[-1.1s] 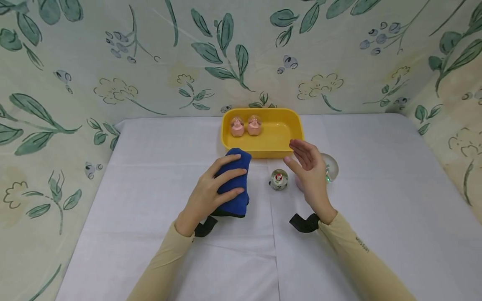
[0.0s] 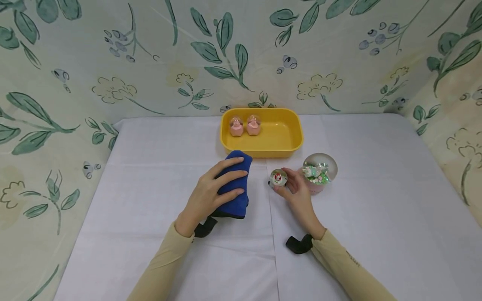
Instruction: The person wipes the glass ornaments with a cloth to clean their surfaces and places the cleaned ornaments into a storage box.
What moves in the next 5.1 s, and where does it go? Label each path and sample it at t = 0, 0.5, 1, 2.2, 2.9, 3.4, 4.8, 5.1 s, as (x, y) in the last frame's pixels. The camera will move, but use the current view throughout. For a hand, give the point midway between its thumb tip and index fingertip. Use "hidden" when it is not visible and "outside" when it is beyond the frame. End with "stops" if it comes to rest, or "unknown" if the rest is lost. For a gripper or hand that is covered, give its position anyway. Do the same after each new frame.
blue cleaning cloth: (233, 185) (234, 185) (233, 186) (234, 181) (242, 180) (257, 179) (257, 184) (254, 183)
small Santa snow globe with white base: (278, 179) (278, 179) (278, 179) (291, 164) (273, 174) (277, 179) (272, 183) (271, 180)
left hand: (249, 183) (250, 184) (250, 183) (250, 179) (257, 180) (274, 182) (269, 181) (268, 182)
right hand: (283, 178) (281, 182) (280, 183) (293, 167) (283, 176) (280, 182) (280, 184) (276, 181)

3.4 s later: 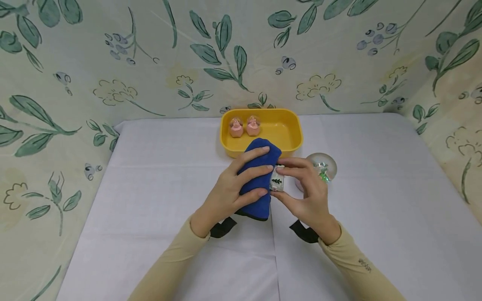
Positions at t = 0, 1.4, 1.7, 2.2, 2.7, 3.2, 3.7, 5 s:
small Santa snow globe with white base: (275, 178) (271, 183) (270, 179) (268, 182) (269, 181) (266, 183) (270, 184) (267, 179)
left hand: (273, 181) (268, 181) (267, 182) (265, 182) (264, 182) (263, 179) (265, 182) (262, 177)

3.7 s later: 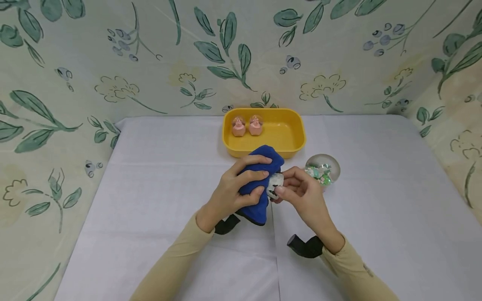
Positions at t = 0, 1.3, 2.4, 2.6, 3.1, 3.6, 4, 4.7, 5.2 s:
left hand: (270, 183) (267, 179) (266, 177) (268, 178) (269, 179) (269, 178) (271, 182) (269, 180) (263, 174)

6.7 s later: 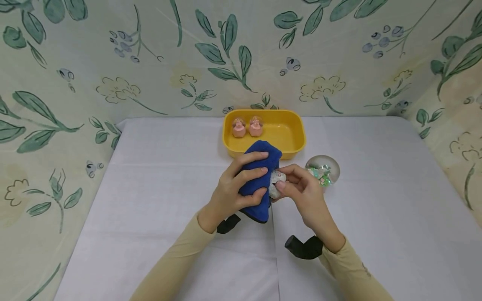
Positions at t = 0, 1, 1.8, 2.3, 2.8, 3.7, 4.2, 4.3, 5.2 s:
blue cleaning cloth: (258, 181) (255, 182) (255, 181) (246, 177) (246, 178) (249, 180) (259, 182) (260, 182) (256, 180)
left hand: (269, 180) (269, 179) (268, 180) (256, 171) (253, 170) (261, 171) (270, 175) stops
right hand: (279, 179) (277, 178) (279, 183) (283, 183) (291, 174) (289, 180) (281, 190) (281, 191) (280, 181)

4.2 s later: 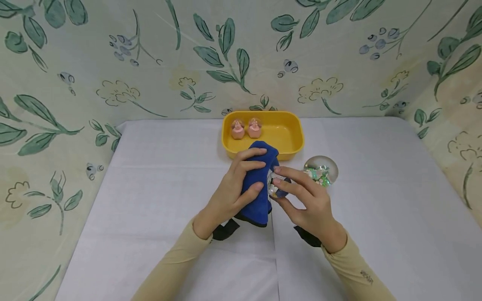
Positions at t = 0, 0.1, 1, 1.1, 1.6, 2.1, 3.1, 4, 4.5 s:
left hand: (267, 175) (268, 177) (266, 177) (266, 177) (271, 185) (265, 175) (264, 175) (269, 182) (267, 179)
right hand: (278, 190) (279, 191) (277, 182) (277, 185) (281, 180) (277, 179) (277, 179) (281, 180) (279, 186)

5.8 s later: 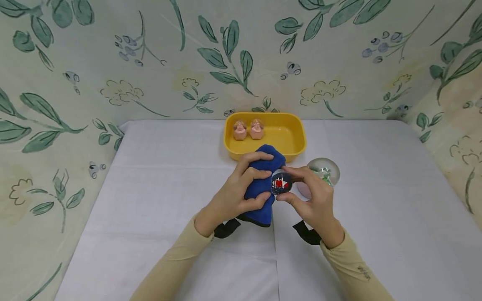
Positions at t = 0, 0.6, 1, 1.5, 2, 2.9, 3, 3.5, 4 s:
blue cleaning cloth: (259, 186) (254, 182) (260, 185) (256, 182) (256, 188) (256, 183) (254, 183) (244, 182) (233, 179)
small Santa snow globe with white base: (281, 183) (277, 179) (282, 180) (278, 179) (277, 187) (275, 180) (275, 179) (275, 172) (282, 138)
left hand: (275, 186) (269, 178) (275, 186) (271, 181) (270, 185) (269, 189) (268, 189) (257, 184) (248, 182)
right hand: (286, 184) (282, 180) (287, 180) (284, 177) (281, 191) (278, 181) (278, 179) (283, 166) (290, 130)

